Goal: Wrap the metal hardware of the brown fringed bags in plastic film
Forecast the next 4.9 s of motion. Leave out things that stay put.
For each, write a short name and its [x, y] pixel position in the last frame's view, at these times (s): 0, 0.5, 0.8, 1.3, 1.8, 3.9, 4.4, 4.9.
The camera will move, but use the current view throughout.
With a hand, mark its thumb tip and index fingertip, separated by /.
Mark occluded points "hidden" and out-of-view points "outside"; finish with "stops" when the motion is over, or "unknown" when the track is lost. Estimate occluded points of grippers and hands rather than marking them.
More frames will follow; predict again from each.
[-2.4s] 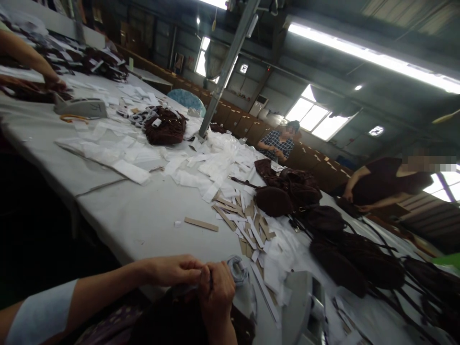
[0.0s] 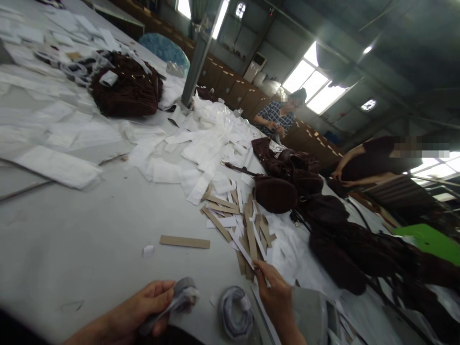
cardboard strip: [252, 241] [262, 253] [271, 268] hidden hidden hidden hidden hidden
cardboard strip with white backing: hidden hidden hidden [247, 237] [249, 244] hidden hidden [199, 260]
right hand: [259, 268]/[253, 261] [273, 280]/[268, 271] [243, 250]/[244, 247] [250, 253]/[248, 257] [254, 271]/[250, 274] unknown

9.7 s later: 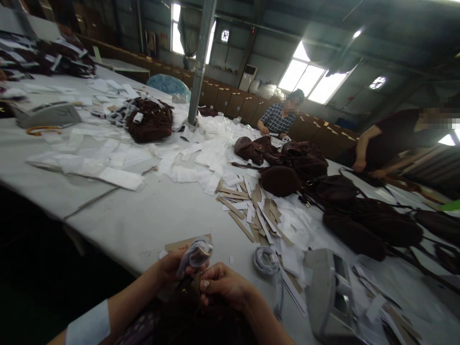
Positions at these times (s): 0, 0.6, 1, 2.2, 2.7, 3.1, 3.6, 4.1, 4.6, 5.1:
brown fringed bag: [195, 324] [208, 299] [206, 301] [208, 317] [211, 323] [218, 334] [220, 344] [209, 342] [202, 340] [195, 339]
coiled film-wrapped strap with metal clasp: [199, 253] [204, 235] [205, 235] [219, 253] [225, 260] [230, 269] [236, 279] [236, 275] [235, 270] [231, 271]
cardboard strip with white backing: [197, 281] [218, 254] [217, 242] [216, 271] [221, 274] [227, 266] [235, 264] [228, 262] [226, 258] [223, 256]
left hand: [200, 252]/[199, 264] [202, 234]/[205, 234] [204, 235]/[208, 235] [217, 255]/[217, 259] [223, 261]/[221, 266] [229, 273]/[223, 266] [235, 282]/[225, 263] [235, 281]/[226, 258] [238, 281]/[238, 276] [233, 277]/[227, 277]
right hand: [200, 284]/[202, 296] [240, 230]/[239, 236] [214, 258]/[209, 260] [223, 259]/[217, 271] [231, 265]/[221, 275] [231, 278]/[221, 272] [235, 290]/[226, 280] [232, 289]/[225, 265] [230, 279]/[219, 273] [229, 306]/[230, 276]

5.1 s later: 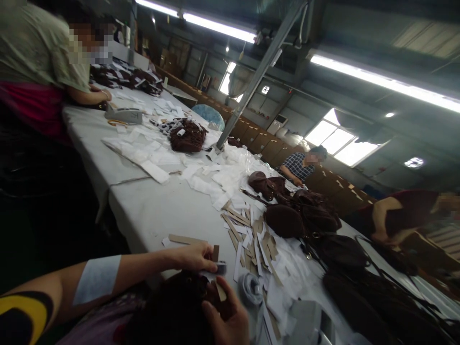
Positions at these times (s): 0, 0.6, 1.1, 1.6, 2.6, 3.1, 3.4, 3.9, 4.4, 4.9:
brown fringed bag: [176, 309] [180, 315] [171, 314] [174, 310] [172, 315] [168, 318] [176, 316] [171, 319] [168, 321] [166, 326]
coiled film-wrapped strap with metal clasp: [220, 268] [214, 282] [214, 273] [211, 275] [211, 274] [207, 275] [207, 278] [205, 286] [204, 288] [200, 289]
cardboard strip with white backing: [216, 256] [220, 271] [219, 273] [221, 264] hidden hidden hidden hidden hidden hidden
left hand: [220, 272]/[214, 273] [211, 286]/[212, 286] [212, 284]/[214, 272] [208, 272]/[211, 264] [214, 291]/[218, 275] [212, 285]/[210, 284] [208, 289]/[204, 289] [204, 301]/[200, 299] [203, 300]/[201, 301] [197, 301]/[195, 303]
right hand: [209, 299]/[216, 278] [221, 277]/[222, 271] [218, 273]/[213, 277] [223, 265]/[220, 271] [227, 269]/[219, 271] [224, 269]/[218, 272] [218, 273]/[215, 283] [214, 285]/[211, 295] [216, 282]/[215, 295] [209, 290]/[203, 295]

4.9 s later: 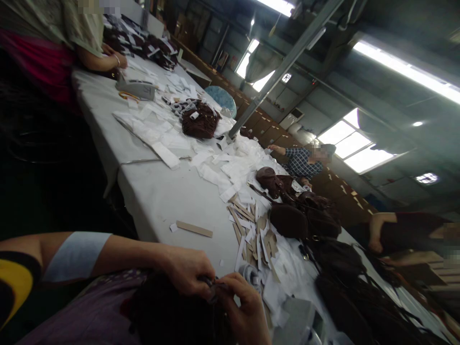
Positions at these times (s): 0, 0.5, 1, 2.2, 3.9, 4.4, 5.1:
brown fringed bag: [176, 314] [180, 314] [177, 308] [201, 320] [195, 317] [195, 317] [198, 314]
coiled film-wrapped strap with metal clasp: [211, 284] [214, 280] [217, 269] [208, 253] [220, 264] [220, 263] [218, 257]
left hand: [208, 295]/[204, 296] [209, 287]/[207, 294] [215, 271]/[209, 278] [214, 250]/[200, 265] [224, 265]/[215, 274] [222, 268]/[215, 276] [215, 253]/[217, 261]
right hand: [219, 286]/[214, 290] [223, 281]/[218, 288] [226, 279]/[217, 267] [309, 343]/[313, 334] [225, 305]/[217, 307] [218, 275]/[207, 279] [213, 270]/[206, 264]

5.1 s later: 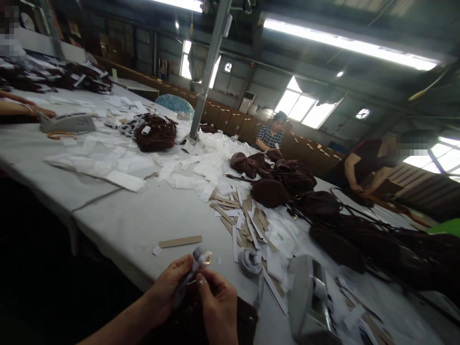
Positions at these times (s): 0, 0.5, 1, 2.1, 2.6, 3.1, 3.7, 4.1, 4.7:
brown fringed bag: [194, 324] [199, 323] [205, 320] [228, 316] [211, 317] [202, 320] [201, 334] [199, 336] [203, 328]
coiled film-wrapped strap with metal clasp: [201, 258] [197, 258] [186, 245] [200, 262] [195, 261] [195, 258] [199, 265] [180, 239] [174, 240]
left hand: [196, 255]/[202, 262] [194, 257]/[197, 262] [184, 248]/[186, 252] [196, 263]/[195, 244] [192, 243]/[192, 254] [194, 247]/[199, 258] [201, 265]/[200, 267] [184, 229]/[176, 221] [217, 301]/[211, 319]
right hand: [197, 274]/[192, 270] [200, 267]/[199, 268] [197, 274]/[199, 258] [187, 280]/[210, 249] [200, 277]/[209, 253] [192, 272]/[204, 246] [224, 277]/[228, 259] [247, 321]/[242, 310] [216, 321]/outside

